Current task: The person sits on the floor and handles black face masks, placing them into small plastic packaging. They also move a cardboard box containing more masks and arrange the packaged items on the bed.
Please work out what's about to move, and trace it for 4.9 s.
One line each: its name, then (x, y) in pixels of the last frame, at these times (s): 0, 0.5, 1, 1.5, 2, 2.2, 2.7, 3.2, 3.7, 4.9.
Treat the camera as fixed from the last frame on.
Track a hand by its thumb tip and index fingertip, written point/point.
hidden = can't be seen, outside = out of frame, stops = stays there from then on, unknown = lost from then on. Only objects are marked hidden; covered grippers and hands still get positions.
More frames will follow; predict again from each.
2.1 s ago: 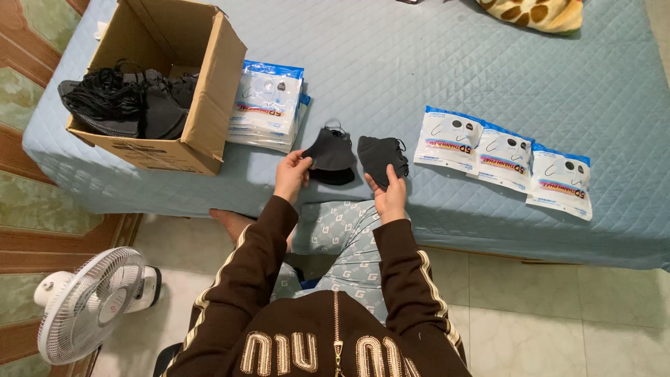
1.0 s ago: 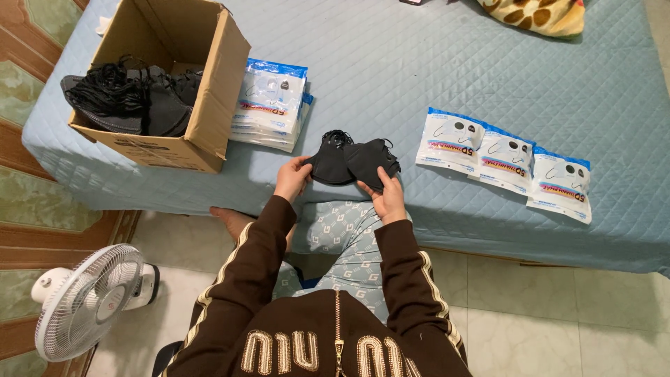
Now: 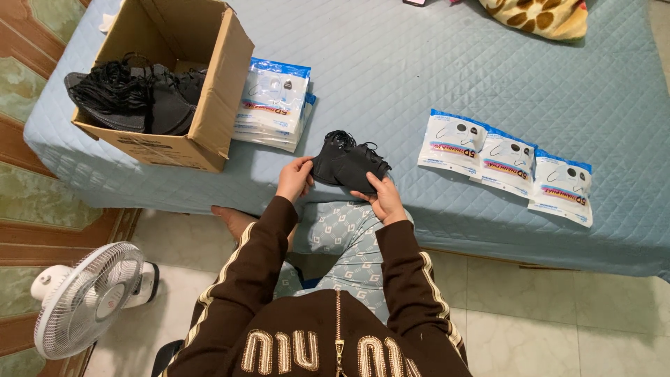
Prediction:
left hand: (310, 163)/(313, 160) (310, 164)/(313, 160) (310, 163)/(313, 160) (310, 164)/(313, 160) (310, 164)/(312, 160) (310, 164)/(312, 160) (310, 165)/(312, 160) (310, 165)/(313, 160) (310, 165)/(313, 160) (336, 167)/(330, 151)

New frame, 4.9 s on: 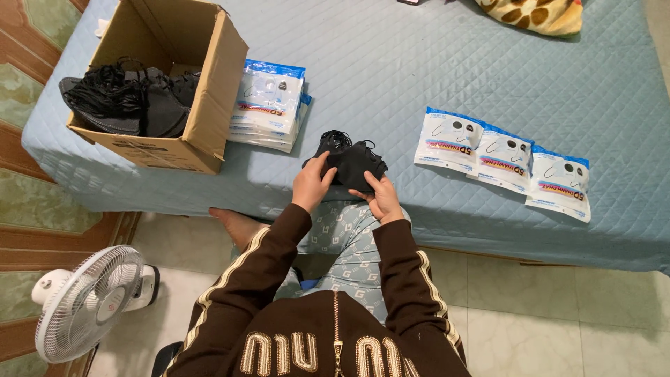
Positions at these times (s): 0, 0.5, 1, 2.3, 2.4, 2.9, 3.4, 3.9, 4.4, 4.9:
stack of black face masks: (359, 168) (372, 171) (381, 160) (363, 168) stops
black face mask: hidden (345, 164) (331, 161) stops
left hand: (333, 167)/(327, 152) (320, 160)/(321, 158) (307, 163)/(307, 157) stops
right hand: (365, 172)/(365, 166) (372, 167)/(370, 162) (389, 164)/(386, 164) (367, 168)/(367, 165) (371, 167)/(371, 164) (369, 169)/(368, 164) (368, 170)/(367, 165) (368, 170)/(366, 164) (367, 169)/(366, 164) (372, 168)/(372, 163)

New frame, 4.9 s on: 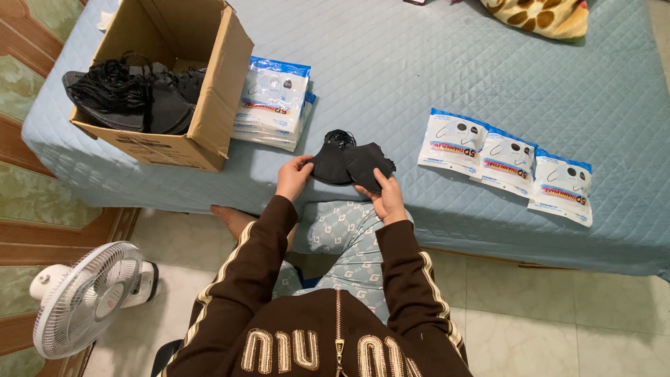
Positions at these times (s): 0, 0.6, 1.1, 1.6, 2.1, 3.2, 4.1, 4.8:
stack of black face masks: (367, 167) (359, 168) (363, 170) (378, 167) (381, 162) (375, 164) stops
black face mask: hidden hidden (357, 166) (346, 161) (333, 161) stops
left hand: (312, 165)/(312, 159) (339, 167)/(334, 150) (339, 168)/(339, 161) (324, 161)/(325, 158) (310, 165)/(310, 156) stops
right hand: (375, 168)/(374, 163) (366, 173)/(364, 168) (364, 173)/(364, 168) (379, 166)/(376, 164) (390, 163)/(385, 162) (384, 164)/(381, 162) stops

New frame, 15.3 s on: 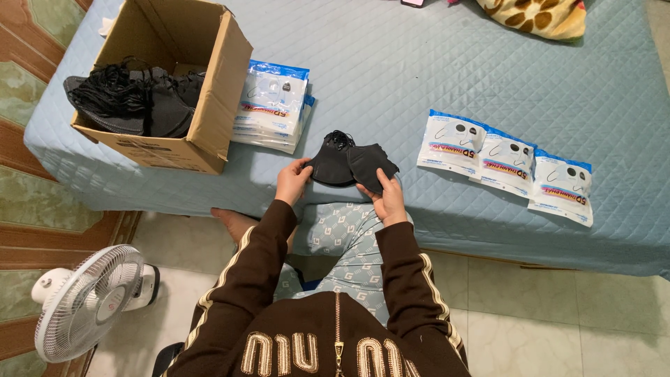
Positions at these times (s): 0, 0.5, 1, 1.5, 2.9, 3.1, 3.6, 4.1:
left hand: (310, 169)/(310, 162) (310, 169)/(310, 162) (311, 167)/(311, 160) (310, 168)/(311, 161) (311, 169)/(310, 162) (310, 168)/(311, 161) (308, 165)/(307, 157) (343, 166)/(335, 147)

